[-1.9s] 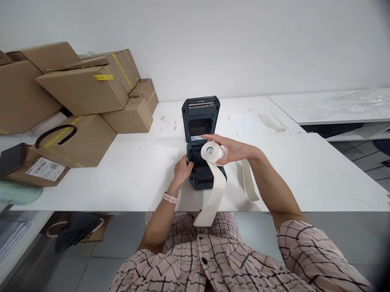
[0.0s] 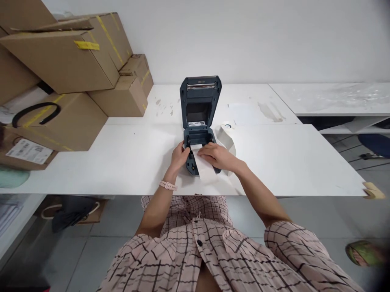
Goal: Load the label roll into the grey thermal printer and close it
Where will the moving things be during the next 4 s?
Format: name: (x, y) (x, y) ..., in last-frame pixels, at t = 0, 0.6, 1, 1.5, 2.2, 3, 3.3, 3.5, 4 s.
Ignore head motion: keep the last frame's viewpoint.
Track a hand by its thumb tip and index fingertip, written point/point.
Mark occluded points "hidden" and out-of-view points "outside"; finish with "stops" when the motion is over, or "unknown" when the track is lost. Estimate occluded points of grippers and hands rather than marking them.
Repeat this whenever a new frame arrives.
grey thermal printer: (200, 134) (200, 134) (200, 134) (200, 134) (203, 137) (203, 146) (205, 150) (205, 151) (205, 148)
left hand: (188, 148)/(189, 142) (192, 147)/(188, 141) (193, 146)/(188, 142) (194, 146)/(188, 142) (178, 167)/(176, 158) (198, 157)/(187, 148) (196, 177)/(194, 182) (210, 179)/(204, 187) (181, 167)/(181, 161)
right hand: (202, 155)/(196, 156) (202, 172)/(198, 162) (202, 174)/(199, 163) (203, 174)/(199, 164) (236, 100)/(215, 99) (215, 155)/(209, 146) (216, 155)/(213, 145) (216, 155)/(214, 145) (208, 162)/(205, 154)

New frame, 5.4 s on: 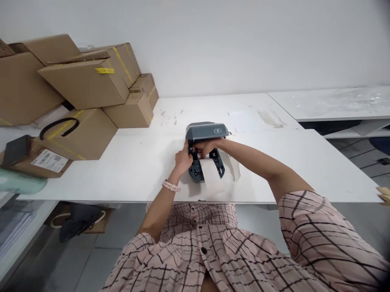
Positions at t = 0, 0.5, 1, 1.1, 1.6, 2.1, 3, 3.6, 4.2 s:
grey thermal printer: (205, 152) (202, 144) (202, 141) stops
large white label roll: (227, 137) (227, 137) (227, 137) (227, 137) (227, 137) (227, 137) (203, 150) stops
small white paper roll: (205, 156) (203, 139) (224, 129) (255, 135) (251, 151) (246, 153) stops
right hand: (203, 159)/(196, 156) (203, 144)/(191, 136) (226, 140)/(219, 131) (252, 147)/(245, 136) (247, 156)/(245, 150) (238, 142)/(233, 128) (202, 160)/(195, 150) (196, 159)/(193, 149) (198, 179)/(195, 166)

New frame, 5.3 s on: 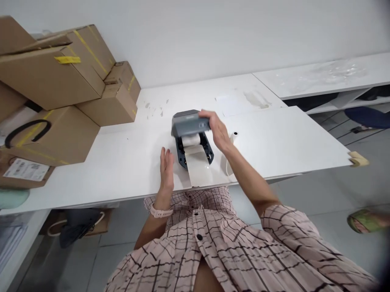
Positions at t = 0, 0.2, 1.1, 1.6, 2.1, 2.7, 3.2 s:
grey thermal printer: (192, 138) (192, 141) (193, 143) (192, 142) (193, 142) (193, 137) (189, 127)
left hand: (171, 153)/(164, 146) (182, 146)/(169, 143) (194, 170)/(188, 169) (192, 176)/(191, 182) (181, 156)/(175, 148) (168, 141)/(169, 132) (182, 144)/(178, 138)
right hand: (213, 116)/(198, 115) (205, 145)/(207, 132) (206, 148)/(208, 137) (198, 154)/(193, 141) (215, 148)/(212, 139) (219, 131)/(211, 122) (192, 90)/(194, 75)

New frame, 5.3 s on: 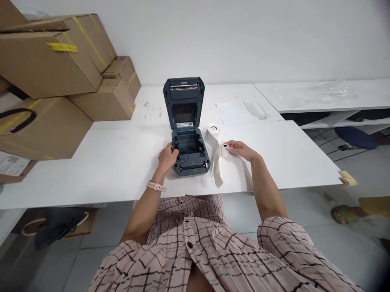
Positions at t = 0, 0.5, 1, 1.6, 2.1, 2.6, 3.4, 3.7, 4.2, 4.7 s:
grey thermal printer: (187, 133) (189, 133) (188, 133) (188, 133) (187, 133) (189, 149) (191, 150) (190, 150) (189, 148) (189, 141)
small white paper roll: (225, 148) (189, 148) stops
left hand: (175, 150)/(176, 145) (175, 151)/(177, 145) (181, 149)/(179, 141) (182, 148)/(177, 140) (189, 169)/(177, 155) (169, 156)/(167, 149) (178, 174)/(174, 170) (196, 176)/(193, 186) (171, 170)/(171, 163) (168, 138)/(162, 127)
right hand: (227, 150)/(224, 149) (182, 149)/(183, 148) (190, 161)/(185, 160) (186, 171)/(180, 164) (205, 78)/(199, 71) (204, 156)/(198, 146) (203, 159)/(207, 146) (203, 159)/(208, 146) (189, 166)/(186, 155) (212, 126)/(210, 108)

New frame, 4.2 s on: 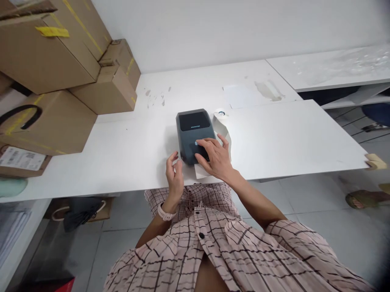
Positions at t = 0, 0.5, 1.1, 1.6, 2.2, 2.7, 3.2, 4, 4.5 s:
grey thermal printer: (196, 136) (197, 128) (195, 121) stops
large white label roll: (221, 117) (221, 117) (221, 117) (221, 117) (221, 117) (222, 115) (211, 122) (193, 133) (193, 133)
small white paper roll: (195, 138) (195, 138) (195, 138) (194, 139) (244, 131) (236, 128) stops
left hand: (179, 160)/(178, 153) (173, 126)/(167, 115) (187, 137)/(180, 128) (183, 141)/(180, 127) (182, 140)/(176, 129) (182, 140)/(178, 128) (182, 140)/(178, 128) (182, 140)/(178, 128) (184, 138)/(179, 130)
right hand: (197, 155)/(194, 143) (222, 108)/(218, 89) (194, 116)/(190, 117) (195, 142)/(183, 139) (243, 135)/(241, 130) (227, 124)/(221, 111) unknown

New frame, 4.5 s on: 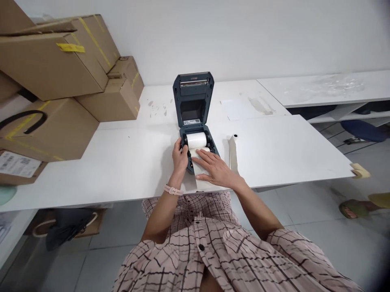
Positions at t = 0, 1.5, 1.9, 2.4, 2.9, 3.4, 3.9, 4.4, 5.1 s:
grey thermal printer: (196, 130) (200, 143) (201, 146) (202, 150) (195, 149) (192, 148) (198, 150) (196, 133) (197, 130)
left hand: (187, 146)/(182, 138) (194, 157)/(183, 148) (205, 176)/(203, 184) (200, 175)/(196, 186) (187, 163)/(182, 151) (193, 169)/(184, 149) (185, 160)/(181, 144) (181, 135)/(174, 125) (185, 148)/(184, 142)
right hand: (197, 177)/(192, 158) (214, 153)/(216, 141) (214, 152)/(216, 141) (213, 155)/(218, 139) (200, 159)/(199, 153) (215, 159)/(221, 148) (226, 152)/(224, 142) (201, 80)/(210, 68) (195, 151)/(181, 131)

